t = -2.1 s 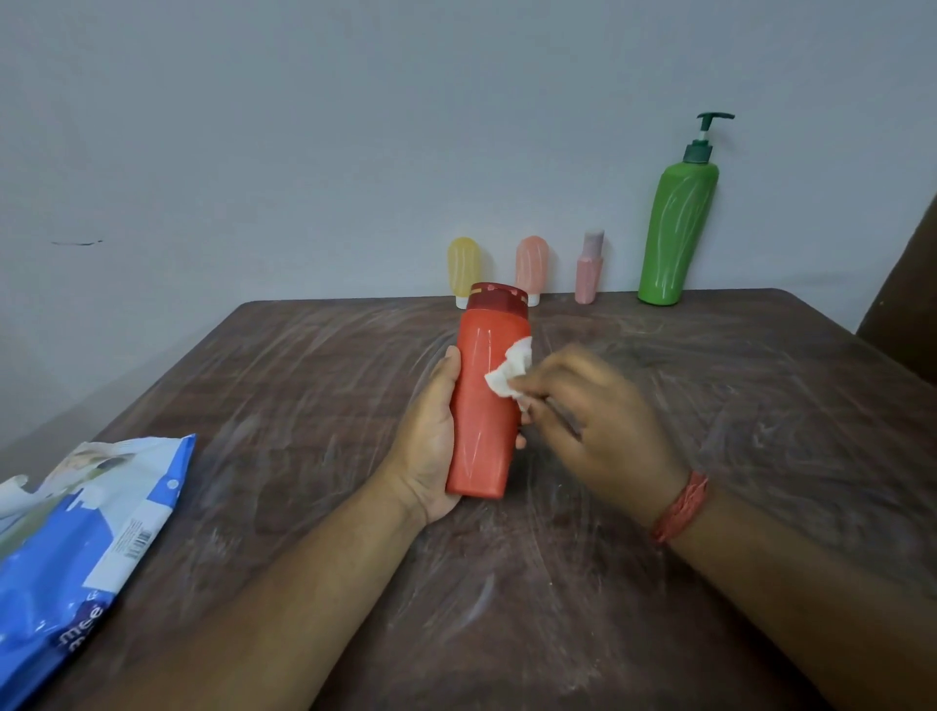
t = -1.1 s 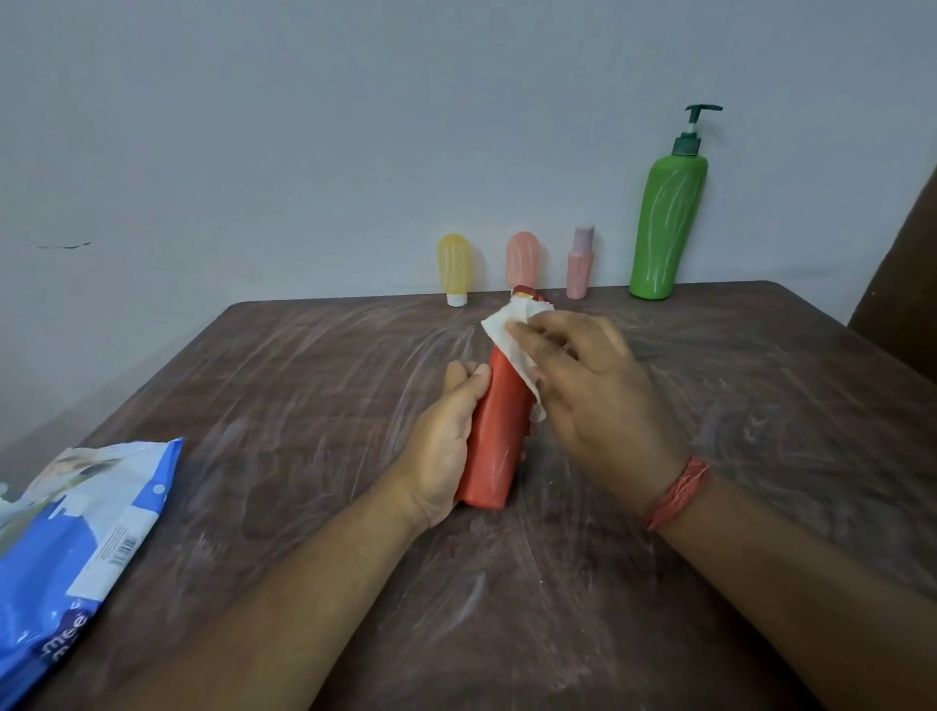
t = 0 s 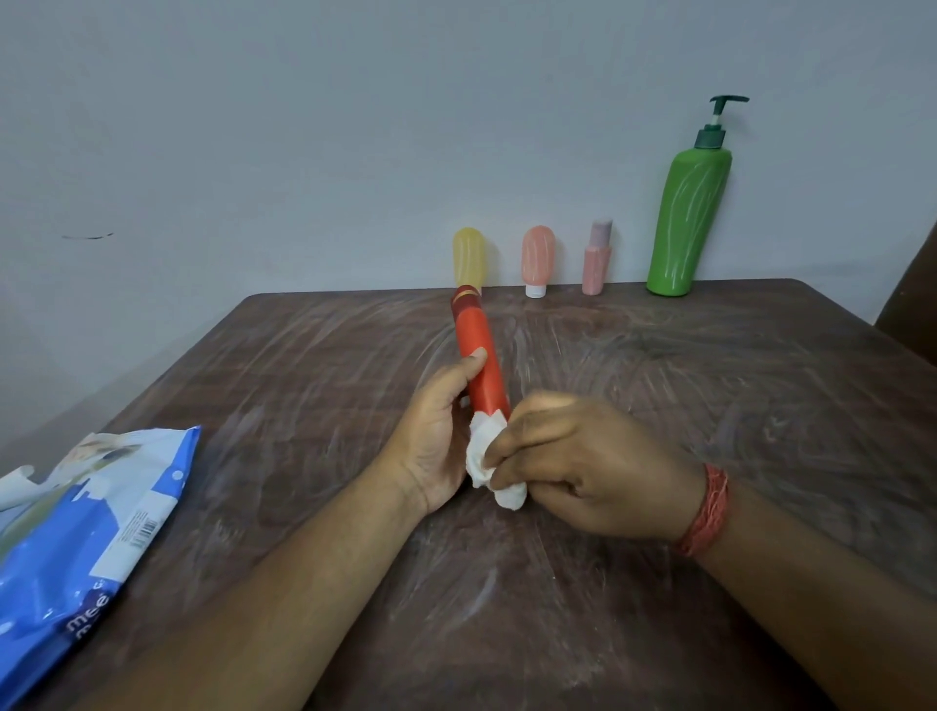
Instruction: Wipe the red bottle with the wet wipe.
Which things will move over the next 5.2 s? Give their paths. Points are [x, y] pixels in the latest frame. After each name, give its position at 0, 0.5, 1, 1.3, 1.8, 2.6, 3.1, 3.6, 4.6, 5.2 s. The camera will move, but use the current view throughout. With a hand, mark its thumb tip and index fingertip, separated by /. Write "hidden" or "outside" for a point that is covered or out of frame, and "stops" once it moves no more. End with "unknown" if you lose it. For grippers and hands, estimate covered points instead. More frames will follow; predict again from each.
red bottle with dark red cap: [486, 387] [461, 361] [444, 362] [461, 369] [488, 378] [470, 371] [443, 365] [452, 363] [531, 391] [516, 380]
white wet wipe: [490, 457] [467, 409] [479, 413] [469, 388] [477, 419] [493, 383] [444, 425] [488, 398] [578, 344] [565, 352]
left hand: [492, 355]/[499, 377] [442, 330]/[500, 355] [417, 336]/[488, 334] [432, 345]/[505, 350] [455, 352]/[522, 368] [435, 346]/[500, 347] [412, 342]/[480, 342] [420, 342]/[491, 336] [537, 355]/[551, 333] [489, 340]/[557, 367]
right hand: [518, 466]/[492, 472] [490, 447]/[473, 426] [499, 440]/[488, 432] [497, 425]/[478, 410] [510, 444]/[488, 430] [513, 418]/[493, 393] [485, 454]/[452, 447] [512, 410]/[488, 386] [584, 320]/[566, 298] [576, 334]/[554, 306]

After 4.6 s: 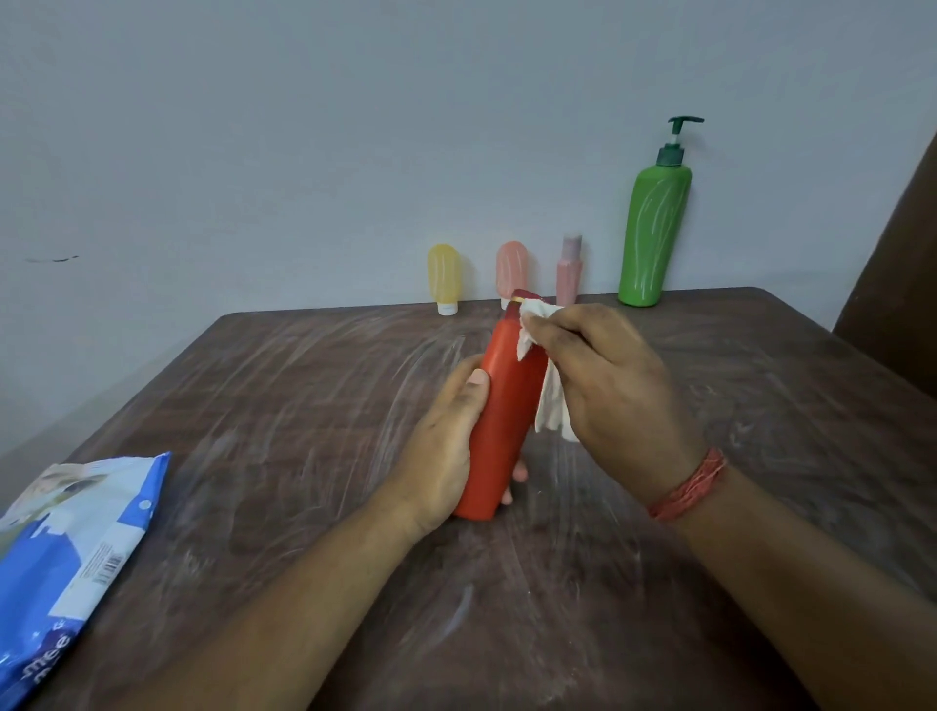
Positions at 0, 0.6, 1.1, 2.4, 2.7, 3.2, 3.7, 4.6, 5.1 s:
red bottle with dark red cap: [504, 406] [487, 396] [467, 382] [502, 406] [480, 391] [440, 361] [466, 372] [455, 372] [449, 364]
white wet wipe: [545, 359] [533, 367] [504, 366] [488, 394] [453, 413] [484, 429] [499, 425] [551, 387] [547, 393]
left hand: [507, 371]/[522, 348] [459, 358]/[528, 382] [437, 351]/[507, 357] [474, 369]/[533, 385] [454, 362]/[515, 387] [393, 342]/[461, 336] [418, 362]/[454, 348] [491, 451]/[417, 424] [491, 424]/[411, 400]
right hand: [549, 337]/[533, 315] [542, 350]/[522, 323] [537, 380]/[501, 352] [508, 397]/[482, 374] [474, 441]/[440, 430] [492, 420]/[482, 413] [502, 407]/[501, 404] [560, 375]/[569, 370] [556, 378]/[565, 374]

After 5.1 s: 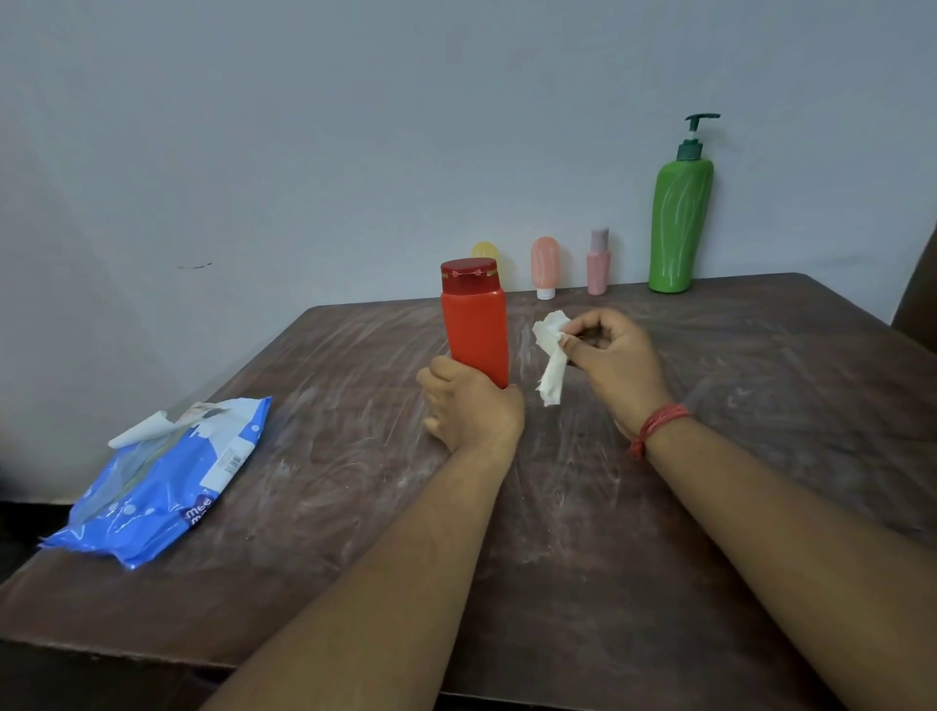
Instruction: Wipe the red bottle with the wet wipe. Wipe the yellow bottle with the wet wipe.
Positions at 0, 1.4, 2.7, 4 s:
red bottle with dark red cap: [477, 334] [425, 256] stops
small yellow bottle with white cap: [488, 255] [488, 255] [492, 262] [456, 338]
white wet wipe: [552, 353] [488, 303] [521, 289] [487, 347]
left hand: [509, 383]/[444, 361] [449, 294]/[408, 277] [507, 286]/[480, 283] [487, 379]/[483, 354]
right hand: [561, 342]/[565, 336] [499, 293]/[498, 288] [533, 280]/[536, 275] [495, 344]/[503, 302]

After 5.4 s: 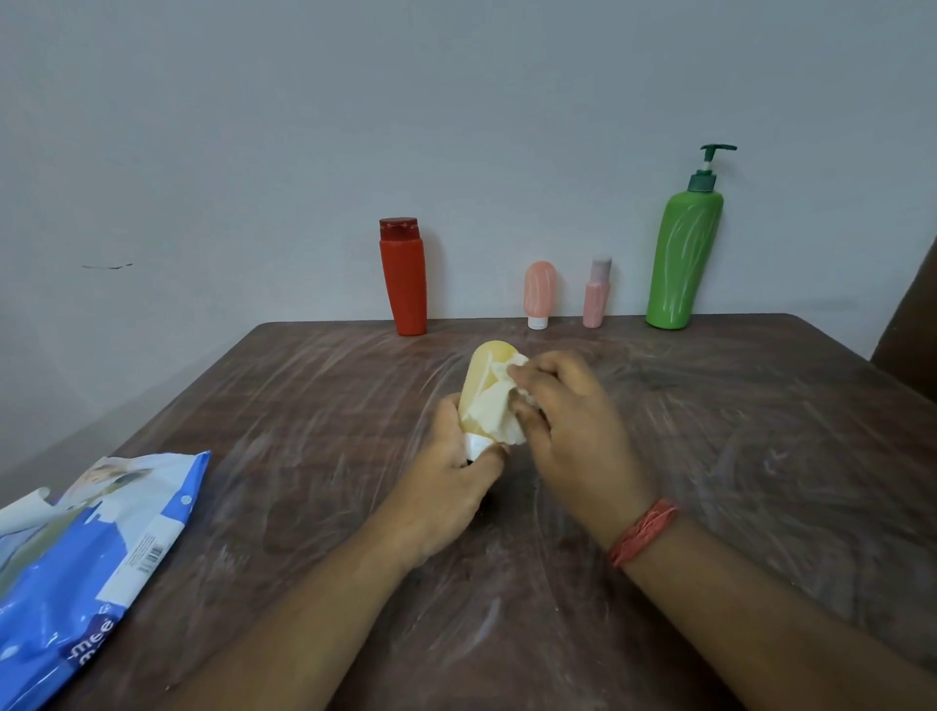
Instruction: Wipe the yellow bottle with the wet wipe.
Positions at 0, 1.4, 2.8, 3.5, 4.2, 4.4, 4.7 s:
small yellow bottle with white cap: [485, 399] [508, 415] [509, 422] [496, 412] [486, 400] [496, 398] [493, 395]
white wet wipe: [501, 402] [536, 380] [514, 405] [488, 400] [523, 380] [551, 362] [492, 401]
left hand: [506, 438]/[493, 394] [507, 443]/[483, 427] [490, 451]/[489, 425] [497, 433]/[483, 421] [496, 431]/[472, 416] [494, 434]/[473, 418] [496, 441]/[474, 420]
right hand: [519, 404]/[511, 369] [558, 394]/[542, 375] [534, 412]/[516, 400] [511, 420]/[492, 393] [545, 374]/[544, 353] [575, 356]/[578, 350] [511, 406]/[501, 398]

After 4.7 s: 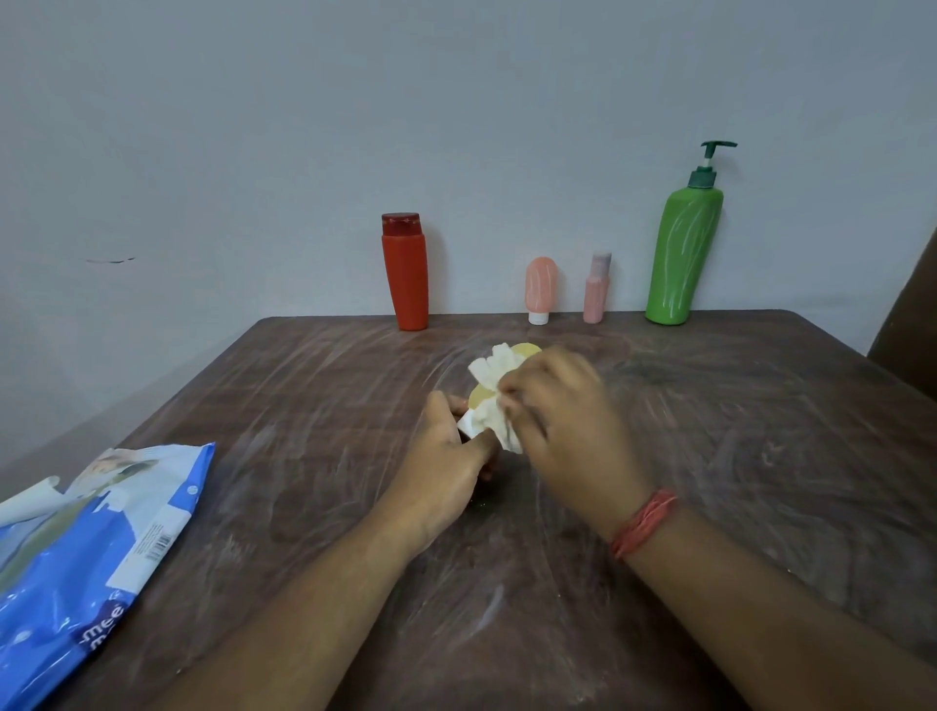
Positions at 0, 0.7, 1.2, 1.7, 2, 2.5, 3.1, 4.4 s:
small yellow bottle with white cap: [498, 386] [509, 383] [501, 375] [509, 379] [509, 375] [517, 376] [474, 361] [521, 395]
white wet wipe: [495, 393] [492, 401] [512, 387] [533, 369] [539, 360] [549, 345] [498, 380] [542, 357]
left hand: [499, 433]/[477, 413] [499, 420]/[483, 407] [490, 421]/[487, 408] [505, 425]/[494, 413] [507, 422]/[497, 414] [513, 427]/[502, 418] [487, 406]/[475, 408] [503, 422]/[487, 424]
right hand: [514, 398]/[504, 390] [513, 426]/[502, 418] [531, 401]/[518, 388] [554, 375]/[543, 366] [562, 361]/[551, 353] [547, 365]/[554, 357] [504, 404]/[503, 403] [575, 381]/[539, 355]

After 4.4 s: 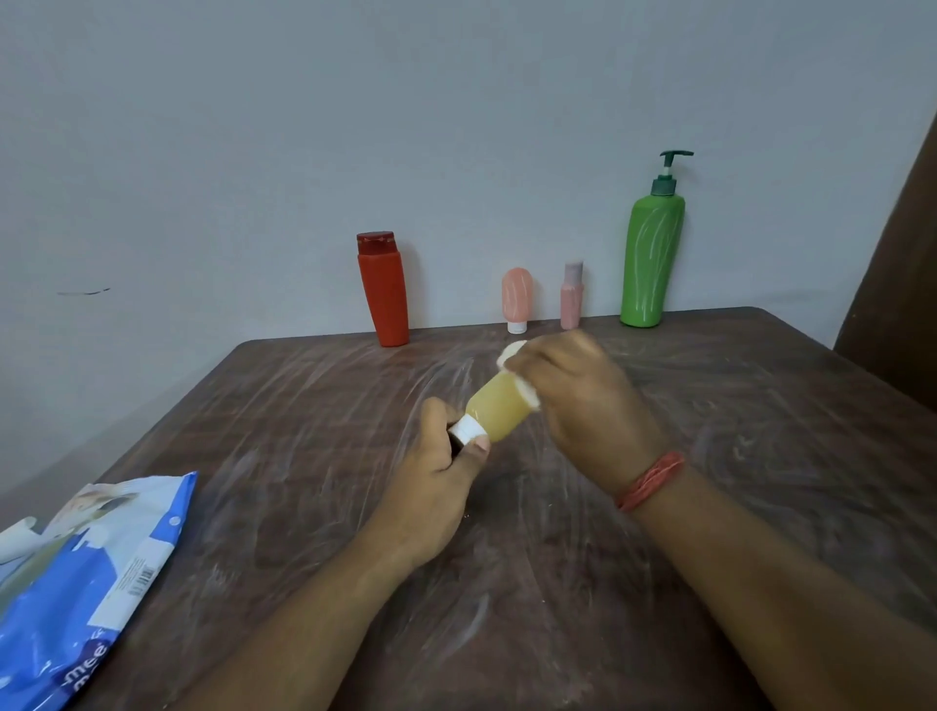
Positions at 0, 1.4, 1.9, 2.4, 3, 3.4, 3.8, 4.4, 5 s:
small yellow bottle with white cap: [498, 406] [474, 369] [507, 397] [497, 400] [487, 377] [458, 372] [455, 369] [454, 376] [471, 382]
white wet wipe: [517, 368] [497, 388] [537, 362] [501, 364] [521, 369] [481, 413] [481, 408] [445, 403] [489, 379]
left hand: [481, 433]/[465, 437] [461, 418]/[452, 416] [491, 436]/[474, 433] [483, 429]/[467, 426] [479, 422]/[473, 429] [458, 411]/[457, 427] [455, 412]/[467, 420] [452, 415]/[450, 411] [464, 411]/[479, 421]
right hand: [549, 389]/[513, 366] [510, 382]/[511, 382] [549, 360]/[535, 343] [529, 382]/[505, 366] [519, 371]/[518, 367] [478, 421]/[476, 420] [479, 409]/[479, 405] [464, 427]/[449, 419] [508, 398]/[485, 364]

